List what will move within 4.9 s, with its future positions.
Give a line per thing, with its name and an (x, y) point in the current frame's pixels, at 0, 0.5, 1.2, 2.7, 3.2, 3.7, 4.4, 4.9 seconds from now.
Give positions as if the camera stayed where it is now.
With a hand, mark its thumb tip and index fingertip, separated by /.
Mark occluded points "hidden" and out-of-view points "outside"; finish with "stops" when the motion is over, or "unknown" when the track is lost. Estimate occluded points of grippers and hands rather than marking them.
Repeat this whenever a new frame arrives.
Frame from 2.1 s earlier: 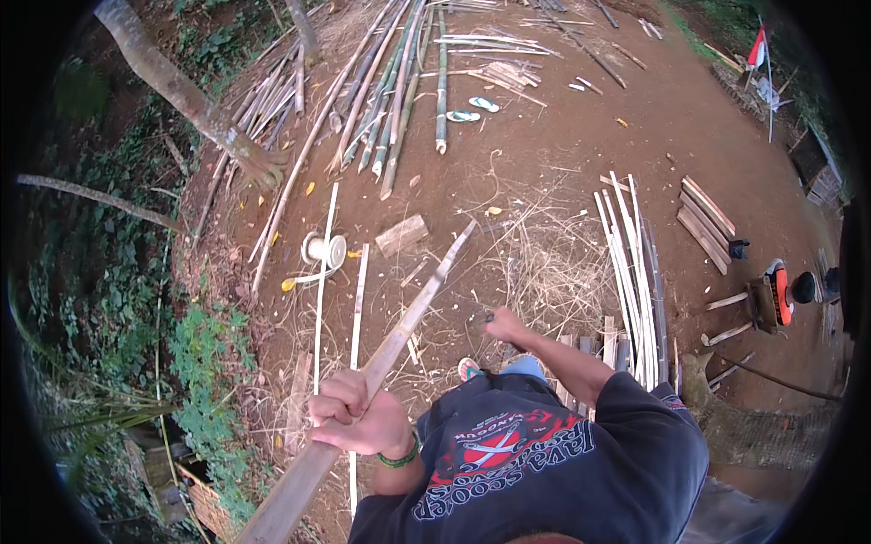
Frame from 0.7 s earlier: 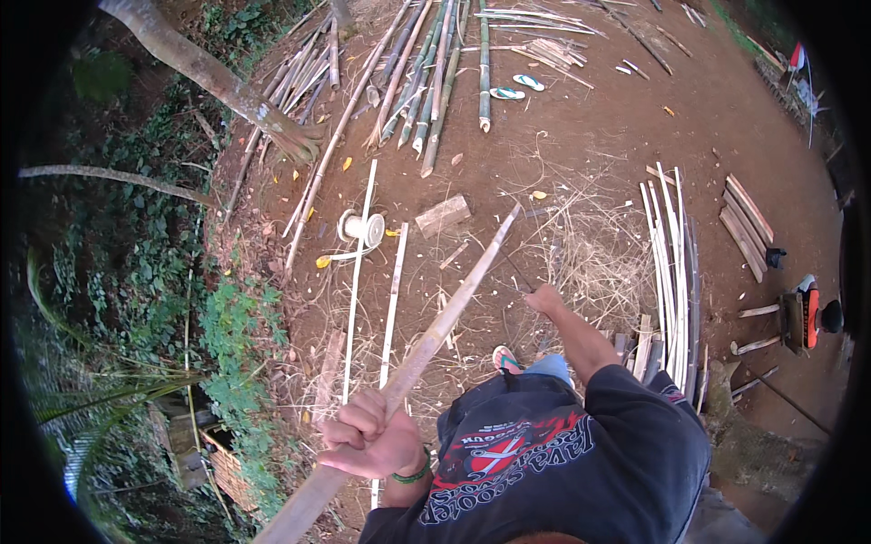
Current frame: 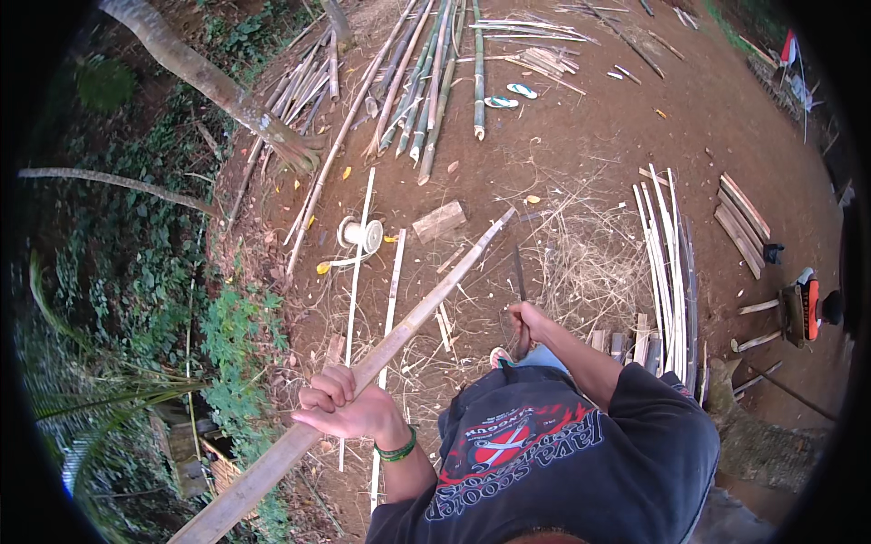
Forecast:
long split bamboo strip: (381, 354) (447, 391) (553, 260) (574, 274) (564, 303) (550, 321) (521, 351) (507, 380)
machete with wooden handle: (521, 283) (510, 279) (552, 299) (599, 231) (637, 156) (660, 156) (520, 376) (484, 430)
left hand: (288, 415)/(329, 408) (370, 505)/(393, 486) (498, 380)/(505, 369) (546, 455)/(544, 462) (526, 501)/(526, 502) (514, 518)/(517, 515) (505, 481)/(505, 480) (485, 506)/(489, 511)
right hand: (509, 308)/(511, 316) (487, 302)/(490, 308) (534, 367)/(537, 369) (650, 263)/(647, 264) (664, 218)/(662, 217) (670, 208)/(668, 205) (581, 375)/(583, 367) (552, 411)/(554, 400)

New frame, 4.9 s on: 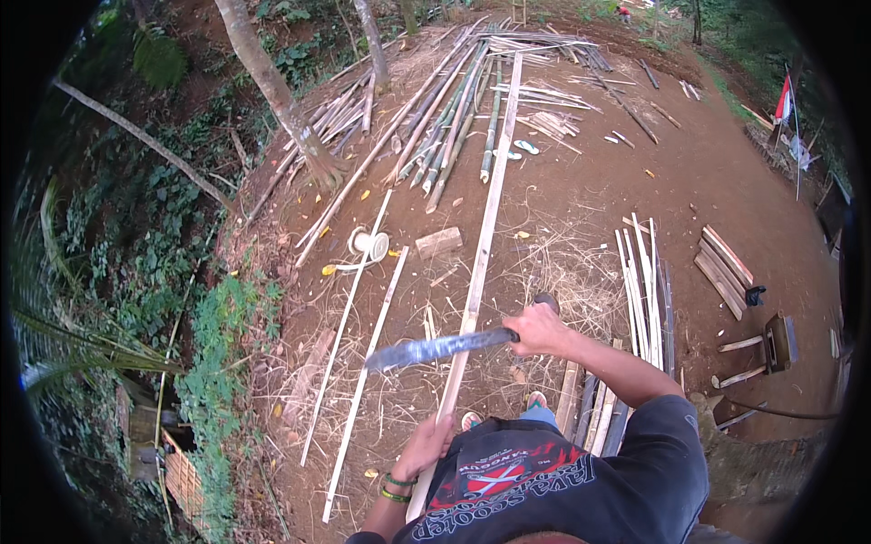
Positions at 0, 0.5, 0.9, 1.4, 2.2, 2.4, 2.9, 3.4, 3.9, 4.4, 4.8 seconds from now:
long split bamboo strip: (478, 279) (471, 274) (473, 272) (454, 263) (473, 267) (463, 257) (456, 240) (430, 243) (468, 273) (468, 263) (470, 258)
machete with wooden handle: (456, 344) (493, 233) (438, 369) (445, 366) (549, 172) (527, 215) (548, 170) (473, 192) (475, 232) (502, 219) (507, 225)
left hand: (451, 421)/(454, 432) (431, 449)/(435, 456) (426, 433)/(426, 438) (429, 427)/(426, 430) (423, 454)/(413, 449) (421, 451)/(414, 446) (412, 456)/(409, 449) (417, 430)/(423, 439) (419, 444)/(426, 453) (408, 439)/(419, 451) (412, 427)/(417, 438)
right hand: (517, 328)/(519, 321) (544, 268)/(545, 264) (498, 353)/(502, 350) (508, 347)/(510, 341) (583, 222)/(585, 226) (562, 252)/(565, 254) (567, 213)/(573, 217) (460, 253)/(454, 251) (469, 265)/(477, 254) (468, 269)/(479, 267) (464, 272)/(478, 270)

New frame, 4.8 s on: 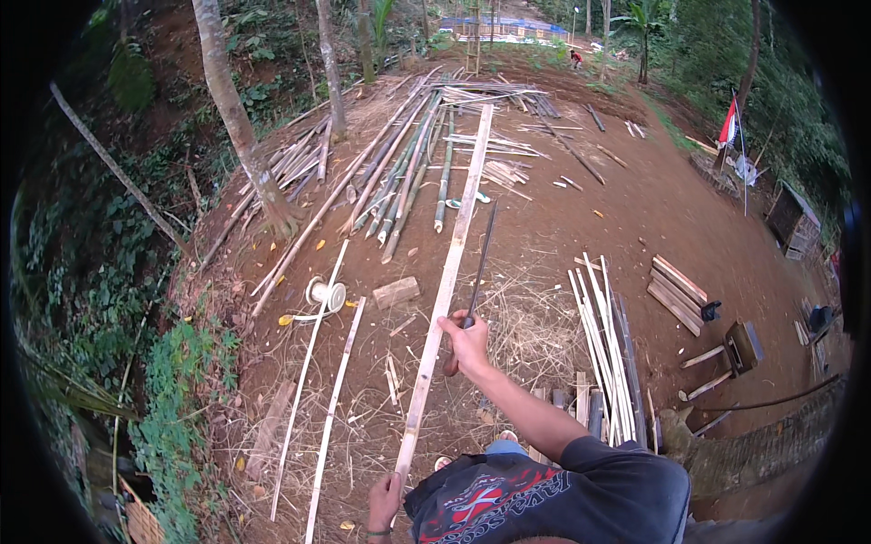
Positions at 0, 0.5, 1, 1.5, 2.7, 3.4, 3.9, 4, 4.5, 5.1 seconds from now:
long split bamboo strip: (442, 306) (435, 306) (425, 301) (456, 319) (434, 309) (369, 346) (408, 367) (408, 369) (406, 361) (415, 332)
machete with wooden handle: (479, 272) (417, 338) (432, 333) (441, 335) (470, 273) (434, 272) (415, 283) (416, 284) (413, 325) (435, 273)
left hand: (396, 476)/(402, 486) (396, 459)/(406, 474) (395, 472)/(401, 485) (394, 490)/(399, 505) (390, 522)/(382, 506) (371, 473)/(393, 495) (384, 486)/(408, 509) (383, 486)/(411, 508) (385, 478)/(411, 500) (385, 489)/(403, 501)
right hand: (440, 319)/(452, 317) (452, 369)/(465, 369) (487, 352)/(492, 351) (496, 347)/(496, 347) (514, 301)/(517, 303) (436, 329)/(434, 332) (410, 324)/(412, 327) (410, 325)/(414, 331) (419, 378)/(418, 370) (416, 318)/(425, 312)

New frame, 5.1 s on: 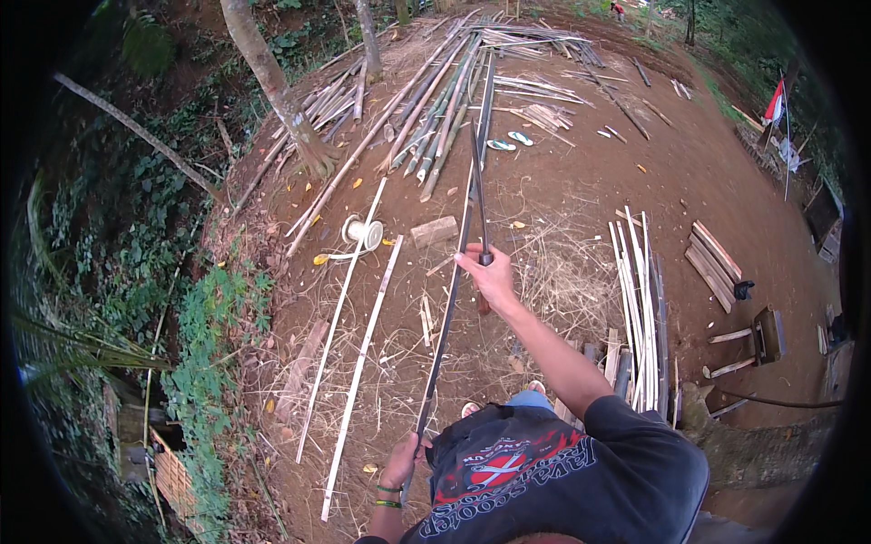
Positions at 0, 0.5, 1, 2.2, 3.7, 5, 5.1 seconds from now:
long split bamboo strip: (457, 272) (450, 267) (452, 276) (478, 273) (476, 274) (469, 258) (466, 259)
machete with wooden handle: (482, 211) (481, 205) (493, 191) (509, 197) (524, 187) (516, 154) (511, 156)
left hand: (413, 435)/(430, 448) (422, 433)/(419, 439) (434, 409)/(448, 417) (453, 382)/(449, 396) (437, 433)/(433, 453) (424, 411)/(430, 426) (424, 408)/(433, 422)
right hand: (459, 257)/(469, 252) (454, 265)/(460, 262) (457, 254)/(465, 248) (547, 247)/(550, 247) (565, 227)/(568, 230) (489, 208)/(495, 214) (483, 215)/(490, 221)

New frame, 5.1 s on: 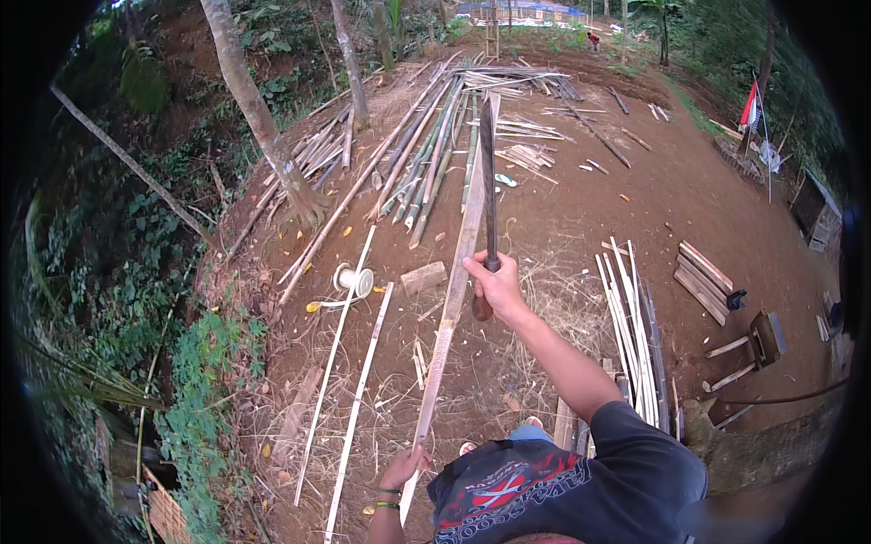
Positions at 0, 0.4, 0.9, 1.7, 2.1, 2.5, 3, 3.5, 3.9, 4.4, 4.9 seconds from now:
long split bamboo strip: (453, 302) (451, 302) (448, 293) (432, 328) (439, 324) (458, 336) (450, 358) (432, 353) (436, 352) (434, 355) (427, 349)
machete with wooden handle: (490, 201) (480, 199) (425, 363) (444, 298) (467, 250) (495, 215) (522, 230) (452, 306) (475, 274) (449, 334) (465, 286)
left hand: (420, 447)/(429, 460) (429, 397)/(435, 409) (427, 376)/(434, 396) (417, 392)/(427, 416) (419, 410)/(426, 436) (422, 432)/(427, 460) (416, 449)/(418, 475) (423, 414)/(428, 443) (427, 429)/(427, 456) (426, 422)/(428, 448) (422, 430)/(424, 455)
right hand: (467, 259)/(473, 265) (462, 270)/(470, 277) (479, 357)/(486, 347) (496, 318)/(501, 313) (516, 275)/(520, 273) (540, 240)/(545, 240) (558, 267)/(559, 266) (505, 333)/(511, 329) (518, 313)/(521, 313) (506, 347)/(511, 342) (521, 305)/(524, 302)

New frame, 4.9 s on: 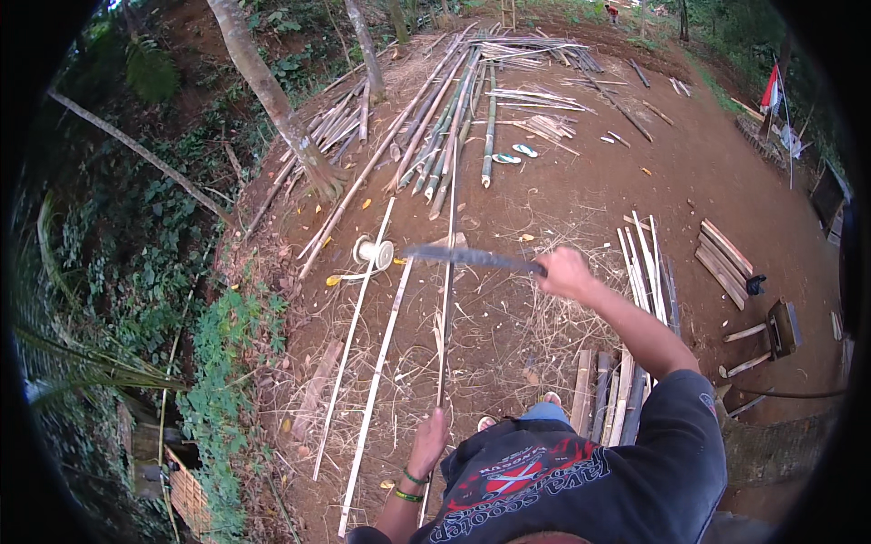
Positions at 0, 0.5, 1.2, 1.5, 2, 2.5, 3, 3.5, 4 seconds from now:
long split bamboo strip: (445, 324) (464, 317) (457, 320) (456, 317) (461, 321) (458, 313) (460, 312) stops
machete with wooden handle: (483, 258) (519, 184) (520, 201) (525, 188) (505, 175) (436, 363) (477, 220) (460, 276) (457, 344)
left hand: (438, 407)/(441, 432) (440, 415)/(443, 442) (429, 419)/(438, 448) (431, 412)/(441, 441) (446, 402)/(461, 413) (442, 380)/(451, 397) (447, 384)/(454, 405) (447, 396)/(452, 417) (442, 406)/(446, 428)
right hand: (541, 279)/(544, 275) (568, 202)/(572, 200) (506, 247)/(493, 255) (489, 245)/(476, 251) (491, 258)/(496, 262) (496, 339)/(501, 330) (528, 268)/(532, 268) (519, 293)/(522, 291) (517, 321)/(521, 318)

